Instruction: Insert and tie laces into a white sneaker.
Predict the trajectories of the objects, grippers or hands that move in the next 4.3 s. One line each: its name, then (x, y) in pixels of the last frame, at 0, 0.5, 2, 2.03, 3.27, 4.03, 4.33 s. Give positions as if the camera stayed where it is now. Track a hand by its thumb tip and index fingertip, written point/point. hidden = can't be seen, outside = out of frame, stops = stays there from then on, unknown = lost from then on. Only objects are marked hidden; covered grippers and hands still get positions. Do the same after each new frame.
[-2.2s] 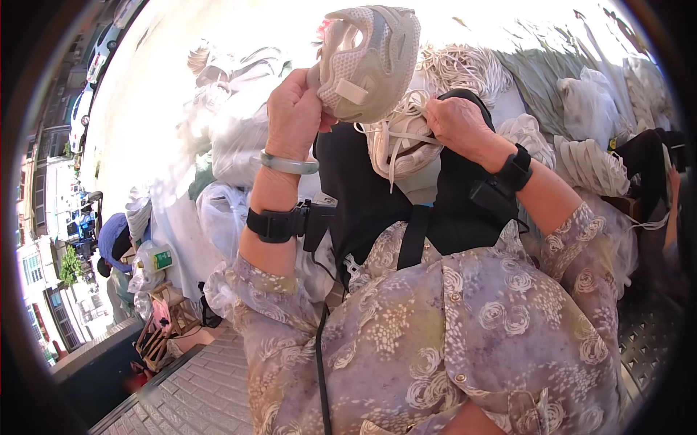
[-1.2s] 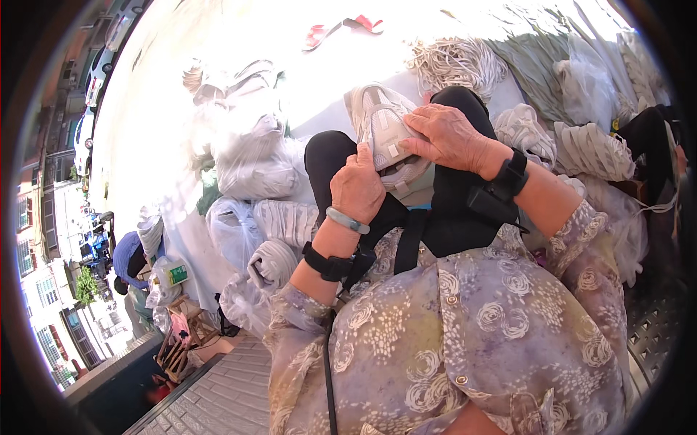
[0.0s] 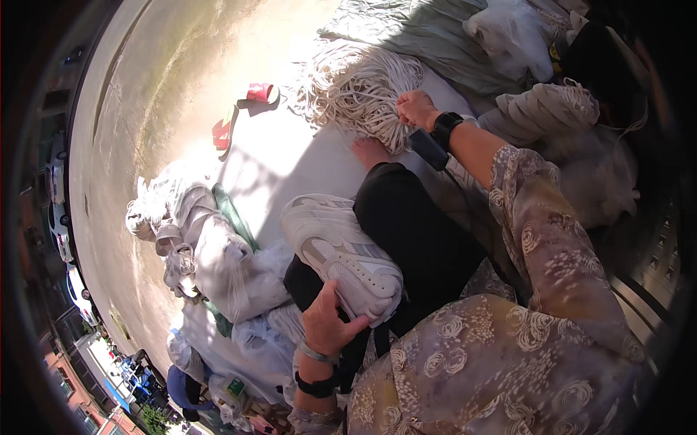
white sneaker upper: (354, 274) (350, 268) (308, 367) stops
flat white shoelace: hidden hidden (448, 104) (509, 162) (428, 209) (369, 392) outside
left hand: (369, 317)/(337, 284) (373, 329)/(344, 291) (407, 248)/(391, 236) (413, 244)/(396, 233) (344, 299)/(340, 296) (370, 393)/(364, 389) outside

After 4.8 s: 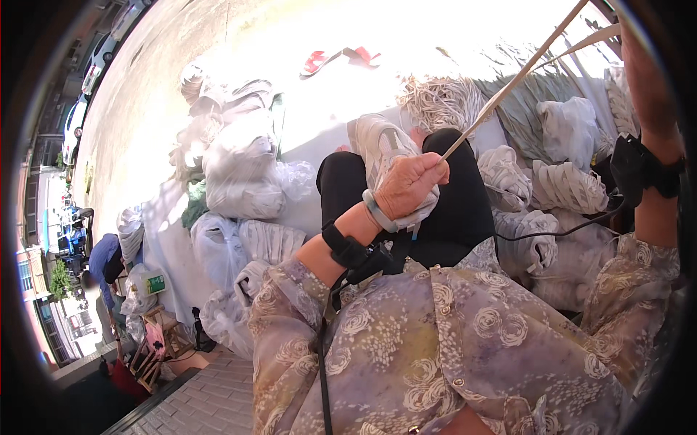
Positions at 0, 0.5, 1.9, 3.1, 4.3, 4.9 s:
white sneaker upper: (396, 158) (396, 158) (396, 158) (410, 194) stops
flat white shoelace: (517, 78) (471, 73) (468, 147) (400, 170) (458, 147) (454, 147)
left hand: (444, 167)/(446, 177) (334, 156)/(336, 156) (412, 187)/(414, 179) (400, 181)/(388, 172) (399, 177)/(391, 169) (396, 173)/(397, 166)

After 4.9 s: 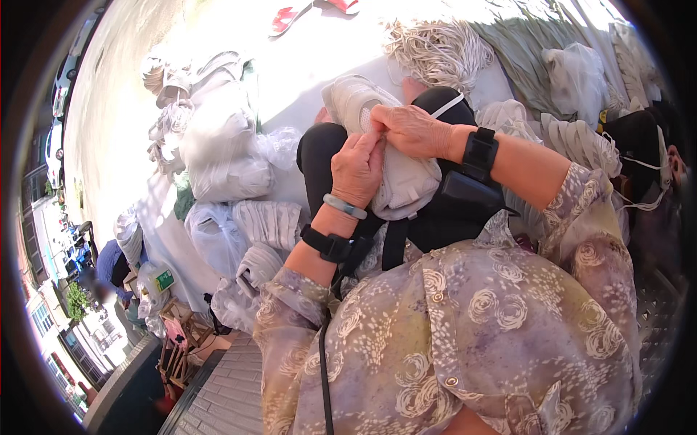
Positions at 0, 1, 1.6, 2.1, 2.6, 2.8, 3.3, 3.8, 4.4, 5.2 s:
white sneaker upper: (401, 165) (392, 157) stops
flat white shoelace: (444, 107) (378, 134) (356, 144) (368, 126) (370, 153) (368, 162) (377, 172) (368, 179) (367, 176) (380, 147)
left hand: (380, 142)/(380, 134) (348, 141)/(343, 142) (311, 175)/(302, 154) (283, 149)/(287, 145) (107, 240)/(107, 241) (84, 232)/(83, 236) (44, 253)/(40, 255) (50, 284)/(45, 281) (75, 312)/(77, 308) (139, 275)/(145, 279)
right hand: (388, 130)/(382, 124) (413, 124)/(401, 116) (419, 123)/(407, 113) (452, 105)/(442, 99) (553, 27)/(546, 18) (543, 9)/outside (560, 30)/(555, 20) (547, 38)/(541, 29) (507, 31)/(501, 25) (406, 10)/(403, 11)

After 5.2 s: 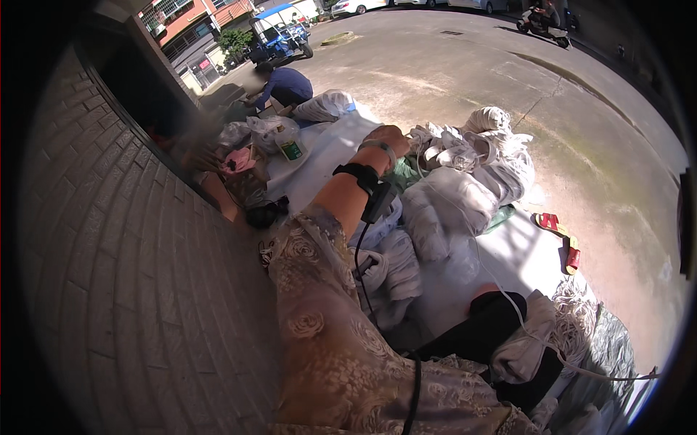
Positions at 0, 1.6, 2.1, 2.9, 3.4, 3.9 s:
flat white shoelace: (536, 337) (550, 332) (531, 328) (525, 326) (523, 324) (532, 323)
left hand: (379, 152)/(372, 158) (545, 259)/(540, 267) (530, 314)/(526, 317) (518, 322)/(517, 322) (516, 324)/(511, 329) (524, 316)/(526, 307)
right hand: (594, 304)/(591, 302) (660, 341)/(657, 342) (544, 335)/(544, 339) (539, 337)/(540, 344) (541, 337)/(542, 344) (539, 343)/(539, 339)

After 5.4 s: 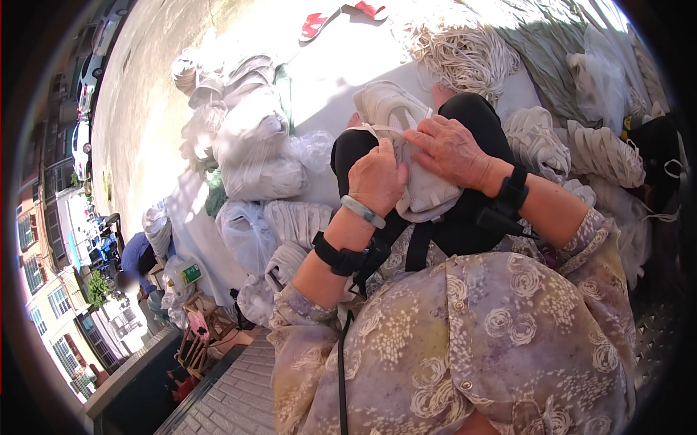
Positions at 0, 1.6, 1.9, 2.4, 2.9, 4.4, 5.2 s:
flat white shoelace: (386, 129) (381, 136) (377, 137) (400, 143) (395, 139) (393, 150) (466, 167)
left hand: (408, 161)/(390, 147) (393, 156)/(388, 153) (392, 157)/(390, 151) (390, 151)/(398, 145) (395, 143)/(399, 143) (412, 155)/(402, 158) (398, 153)/(387, 145)
right hand: (419, 155)/(409, 136) (409, 150)/(408, 130) (412, 152)/(407, 135) (410, 148)/(410, 139) (406, 142)/(409, 137) (402, 171)/(416, 180) (570, 224)/(577, 225)

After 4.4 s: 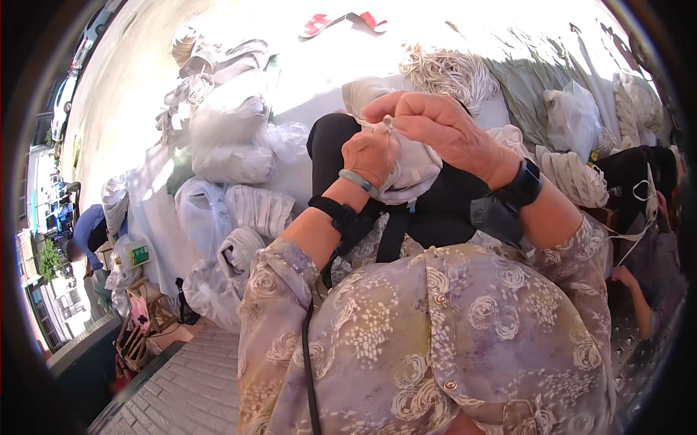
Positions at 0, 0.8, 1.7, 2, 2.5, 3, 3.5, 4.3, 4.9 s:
flat white shoelace: (383, 123) (444, 159) (410, 145) (429, 178) (439, 174) (435, 176) (436, 181) (443, 177) (447, 180)
left hand: (394, 141)/(383, 143) (382, 135)/(373, 127) (387, 112)/(387, 99) (386, 118)/(385, 111) (384, 117)/(370, 100) (403, 126)/(367, 86) (412, 132)/(375, 85) (402, 128)/(392, 82) (411, 121)/(405, 108)
right hand: (401, 122)/(410, 137) (538, 225)/(544, 226) (433, 160)/(439, 161) (477, 229)/(479, 228) (449, 151)/(450, 134) (405, 156)/(405, 111) (425, 140)/(422, 129) (432, 129)/(422, 128) (423, 132)/(415, 130)

